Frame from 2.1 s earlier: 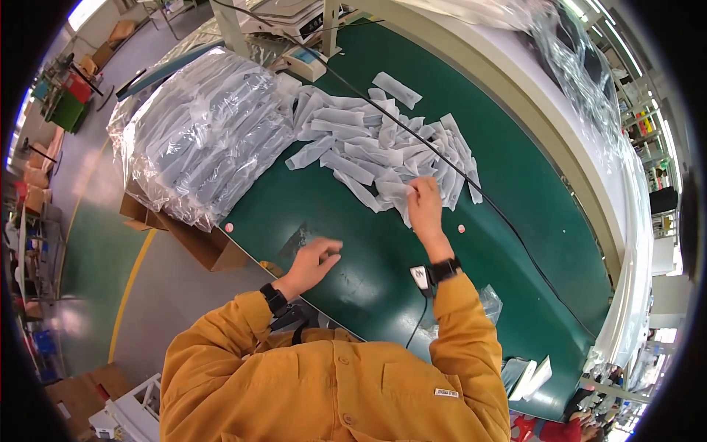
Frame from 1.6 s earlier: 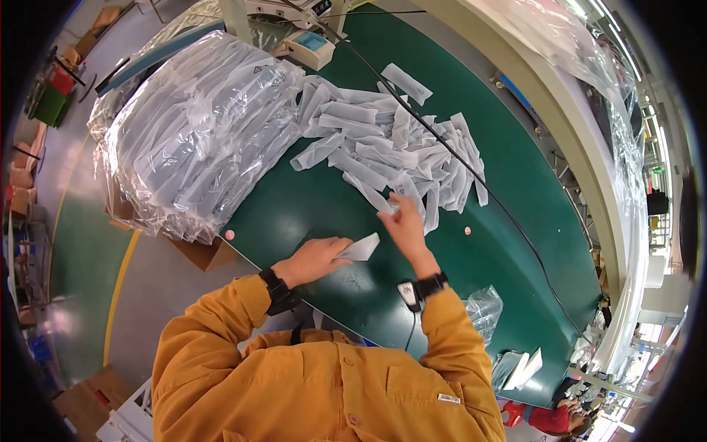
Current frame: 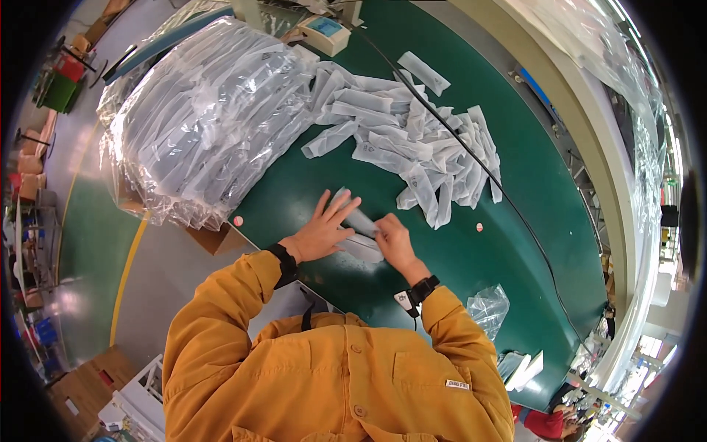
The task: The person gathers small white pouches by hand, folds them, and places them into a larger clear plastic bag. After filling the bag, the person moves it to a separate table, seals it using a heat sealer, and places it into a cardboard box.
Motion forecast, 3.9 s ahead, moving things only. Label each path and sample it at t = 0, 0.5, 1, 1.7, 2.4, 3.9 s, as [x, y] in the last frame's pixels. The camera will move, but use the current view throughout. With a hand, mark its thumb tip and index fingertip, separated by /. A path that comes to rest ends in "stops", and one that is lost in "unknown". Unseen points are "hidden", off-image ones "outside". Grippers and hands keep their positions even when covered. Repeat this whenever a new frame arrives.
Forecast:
small white pouch: [360, 252] [373, 267] [374, 274] [379, 283] [376, 272] hidden
small white pouch: [365, 243] [378, 259] [380, 268] [387, 278] hidden hidden
small white pouch: [357, 218] [384, 250] [390, 262] [396, 273] hidden hidden
small white pouch: [422, 191] [421, 194] [387, 246] [402, 266] hidden hidden
small white pouch: [444, 202] [444, 202] [444, 202] [411, 228] [406, 259] hidden
left hand: [341, 246]/[350, 231] [350, 261]/[368, 244] [354, 265]/[379, 249] [360, 276]/[391, 258] [370, 274]/[392, 255] [478, 347]/[488, 350]
right hand: [380, 231]/[378, 227] [424, 217]/[430, 213] [397, 260]/[403, 249] [418, 254]/[422, 250] [374, 280]/[400, 249] [469, 310]/[482, 308]

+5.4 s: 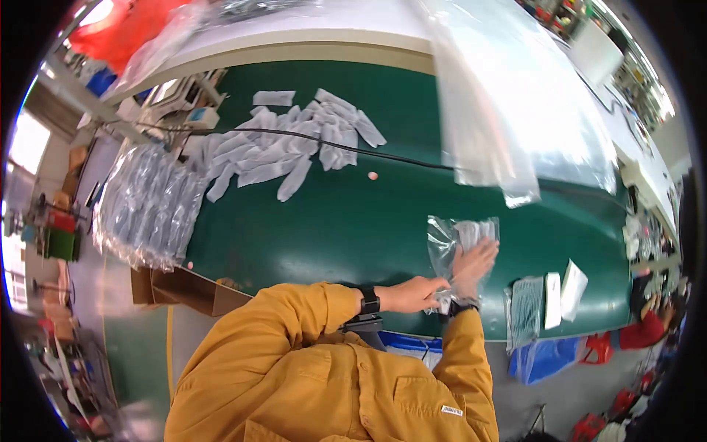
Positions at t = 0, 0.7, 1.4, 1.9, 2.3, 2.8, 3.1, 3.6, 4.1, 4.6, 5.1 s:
clear plastic bag: [462, 252] [484, 263] stops
small white pouch: hidden hidden hidden [285, 241] [285, 255] [271, 256] [266, 272] [285, 289] [284, 284] [290, 286] [294, 296]
small white pouch: hidden hidden hidden [259, 224] [259, 224] [259, 224] [261, 221] [272, 254] [280, 270] [291, 272] [293, 284]
small white pouch: hidden hidden hidden hidden hidden hidden hidden [290, 224] [290, 224] [287, 221] [281, 267]
left hand: [432, 297]/[441, 287] [307, 244]/[300, 206] [297, 216]/[295, 188] [275, 254]/[277, 234] [272, 265]/[276, 248] [266, 275]/[272, 267] [260, 287]/[262, 281] [273, 297]/[274, 287] [269, 284]/[272, 275] [272, 287]/[279, 271] [276, 288]/[282, 275]
right hand: [464, 249]/[489, 239] [366, 153]/[377, 126] [324, 168]/[328, 145] [300, 243]/[295, 223] [299, 247]/[300, 244] [264, 229]/[266, 226] [265, 222]/[264, 217] [295, 253]/[295, 254] [299, 271]/[295, 269] [294, 218]/[300, 220] [305, 273]/[305, 271]

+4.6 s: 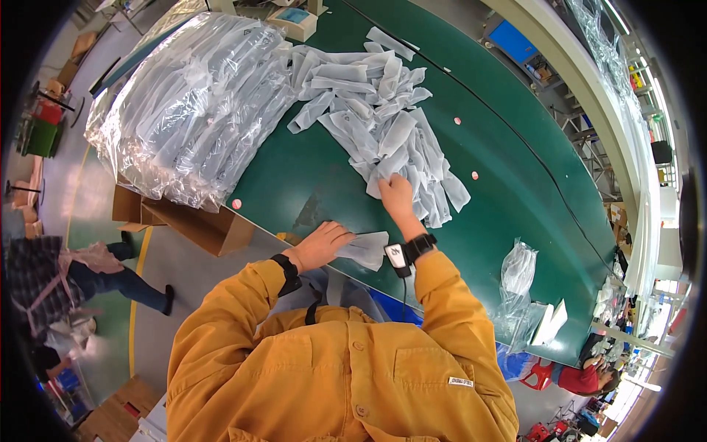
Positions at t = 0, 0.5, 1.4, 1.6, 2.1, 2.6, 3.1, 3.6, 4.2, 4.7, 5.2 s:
small white pouch: [361, 255] [370, 270] [370, 274] [372, 273] [371, 268] [378, 288] [378, 288] [377, 287] [379, 283] [380, 278] hidden
small white pouch: [369, 241] [374, 257] [373, 263] [375, 264] [374, 259] [383, 277] [384, 278] [382, 278] [385, 274] hidden hidden
small white pouch: [378, 183] [366, 235] [374, 252] [378, 255] [377, 249] [388, 267] [390, 268] [389, 268] [390, 264] hidden hidden
small white pouch: [392, 164] [392, 164] [354, 202] [356, 202] [374, 237] [398, 258] [401, 259] [400, 261] [401, 257] hidden hidden
small white pouch: hidden hidden [396, 168] [396, 168] [396, 168] [392, 185] [383, 219] [408, 230] [390, 222] [390, 242] [402, 241]
left hand: [335, 251]/[354, 237] [346, 255]/[365, 244] [345, 271]/[365, 244] [347, 271]/[366, 243] [348, 265]/[363, 239] [360, 280]/[379, 249] [364, 280]/[381, 251] [360, 281]/[377, 252] [359, 278]/[379, 249] [360, 270]/[384, 245] [367, 269]/[390, 241]
right hand: [382, 182]/[387, 186] [382, 246]/[385, 244] [356, 203]/[353, 188] [361, 191]/[357, 177] [389, 239]/[384, 229] [413, 183]/[415, 180] [404, 230]/[408, 223] [415, 220]/[418, 219] [409, 238]/[414, 228] [400, 249]/[402, 240] [374, 274]/[396, 234]

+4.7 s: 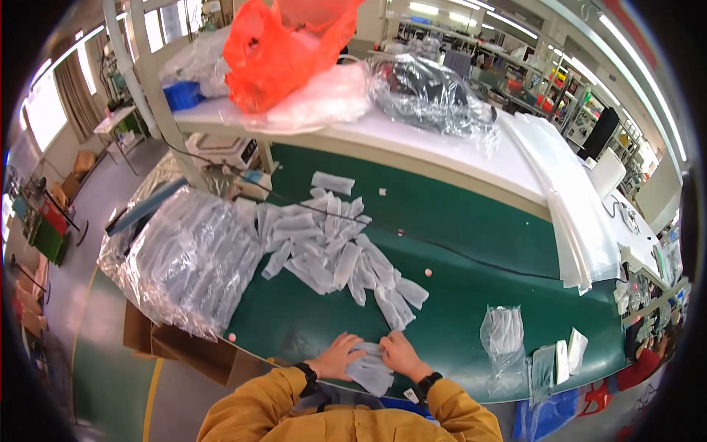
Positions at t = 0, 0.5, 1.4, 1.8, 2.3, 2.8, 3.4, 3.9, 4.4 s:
clear plastic bag: [504, 345] [504, 345] [504, 345] [508, 345] [493, 339] [492, 331] [485, 324] stops
small white pouch: [411, 292] [411, 292] [411, 292] [411, 292] [411, 292] [411, 292] [399, 308] [364, 338] [371, 348]
small white pouch: hidden hidden hidden hidden [406, 307] [406, 307] [383, 308] [360, 320] [352, 327]
small white pouch: hidden hidden hidden hidden [395, 312] [395, 312] [369, 311] [343, 318] [341, 319]
left hand: [350, 379]/[365, 354] [355, 377]/[369, 349] [478, 379]/[479, 370] [484, 375]/[481, 372] [476, 375]/[475, 372] [462, 379]/[462, 374] [399, 339]/[408, 321] [338, 364]/[358, 355] [365, 364]/[363, 348]
right hand: [381, 354]/[381, 346] [362, 380]/[371, 342] [487, 425]/[498, 404] [486, 368]/[487, 364] [465, 337]/[482, 332] [463, 328]/[481, 312] [467, 366]/[466, 358] [377, 333]/[377, 323] [375, 324]/[373, 320]

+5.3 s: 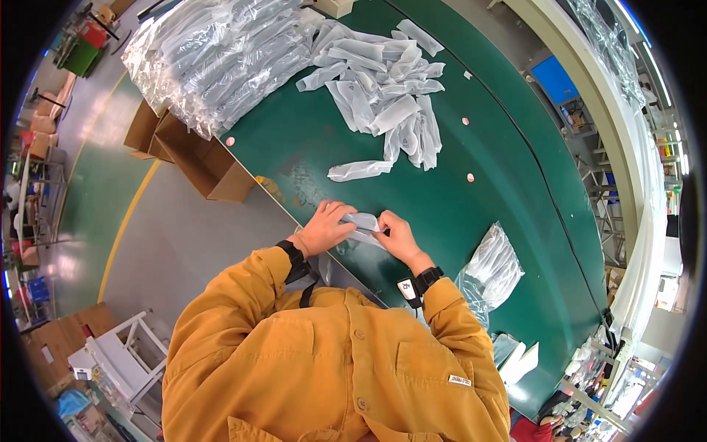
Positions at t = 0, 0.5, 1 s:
small white pouch: [359, 170] [356, 174] [362, 207]
left hand: [344, 234]/[350, 228] [344, 240]/[360, 224] [341, 232]/[354, 213]
right hand: [376, 233]/[384, 230] [381, 179]/[381, 171] [380, 213]/[374, 204]

